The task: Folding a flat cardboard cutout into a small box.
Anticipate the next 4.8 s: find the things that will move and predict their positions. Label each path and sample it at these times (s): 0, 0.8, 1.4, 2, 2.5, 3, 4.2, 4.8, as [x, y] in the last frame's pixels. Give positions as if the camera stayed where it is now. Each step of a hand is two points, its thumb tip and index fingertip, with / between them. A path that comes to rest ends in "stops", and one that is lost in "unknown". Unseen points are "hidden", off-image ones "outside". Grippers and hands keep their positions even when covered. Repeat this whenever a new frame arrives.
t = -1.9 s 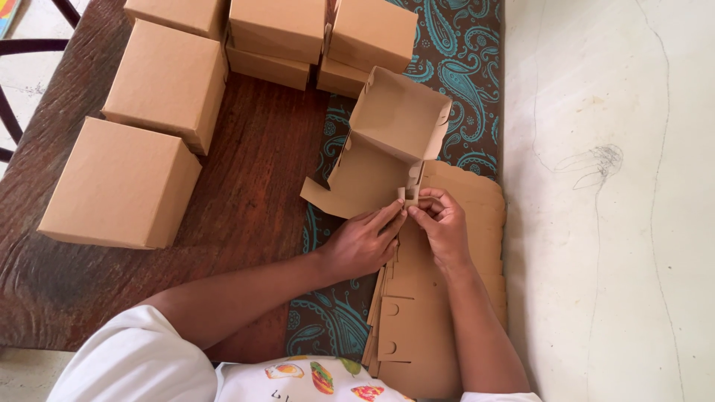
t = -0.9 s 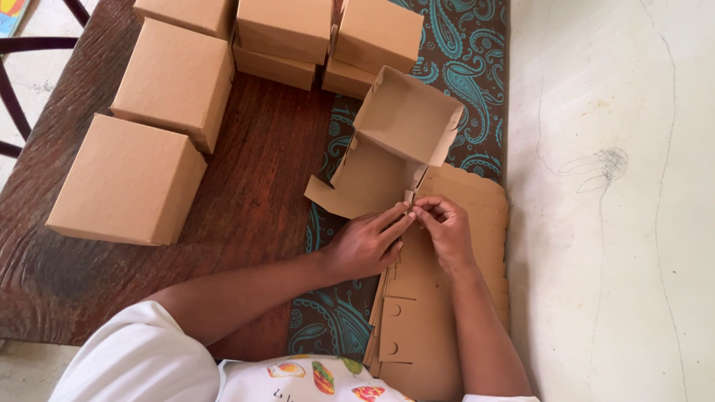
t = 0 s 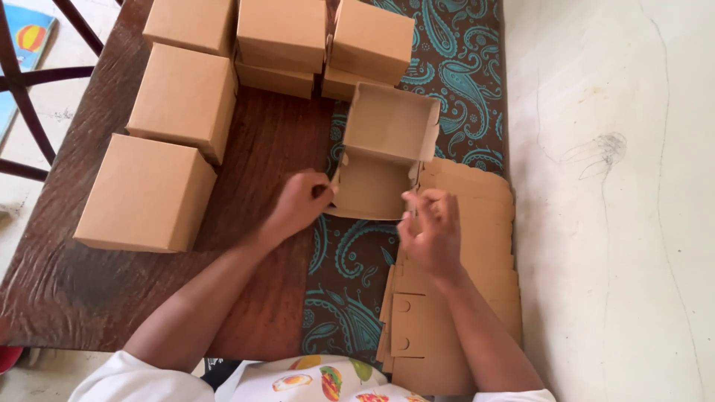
left hand: [332, 195]/[325, 198] [333, 190]/[332, 192] [336, 187]/[337, 190] [341, 197]/[339, 201] [338, 203]/[332, 210] [340, 202]/[337, 210] [337, 194]/[336, 197] [335, 194]/[336, 199]
right hand: [405, 214]/[402, 196] [351, 212]/[360, 221] [349, 211]/[344, 199] [340, 209]/[348, 196] [345, 209]/[343, 197] [346, 208]/[343, 197] [345, 207]/[346, 195] [348, 205]/[346, 202]

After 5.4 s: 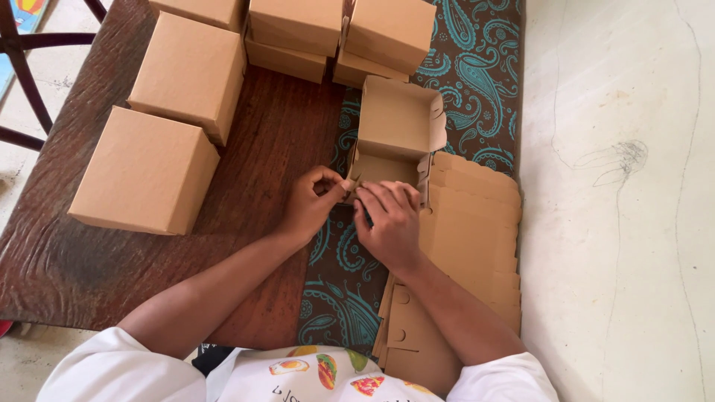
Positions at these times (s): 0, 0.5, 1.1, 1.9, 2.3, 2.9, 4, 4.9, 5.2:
small brown cardboard box with hinged lid: [395, 147] [398, 147] [399, 146] [382, 162] stops
left hand: [345, 180]/[343, 181] [350, 185]/[348, 181] [349, 183]/[350, 183] [342, 179]/[329, 183] [348, 131]/[348, 118] [331, 137]/[355, 107] [334, 149]/[350, 127] [345, 183]/[345, 120] [349, 185]/[344, 115]
right hand: [354, 199]/[357, 187] [355, 208]/[354, 200] [349, 210]/[352, 197] [441, 151]/[443, 138] [428, 150]/[438, 127] [424, 158]/[431, 134] [416, 181]/[423, 152] [409, 186]/[424, 151] [414, 182]/[427, 150]

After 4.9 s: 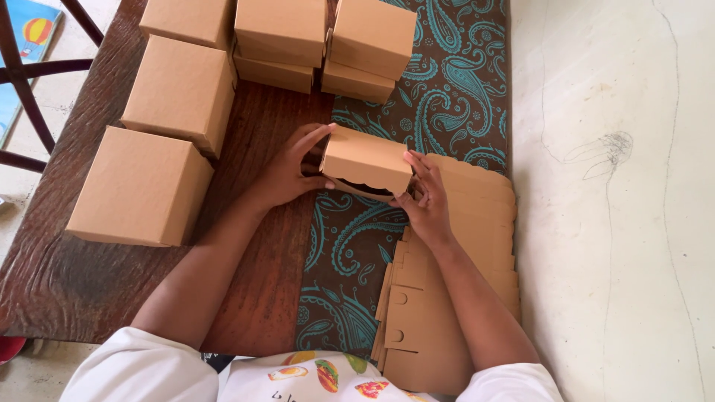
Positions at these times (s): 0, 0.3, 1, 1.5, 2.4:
small brown cardboard box with hinged lid: [365, 163] [368, 165] [364, 166] [363, 166] [398, 58]
left hand: [334, 189]/[331, 128] [338, 191]/[330, 123] [332, 193]/[338, 146] [342, 199]/[340, 144] [326, 159]/[334, 138]
right hand: [397, 189]/[410, 154] [402, 184]/[413, 152] [392, 202]/[396, 171] [386, 197]/[397, 169] [419, 83]/[442, 50]

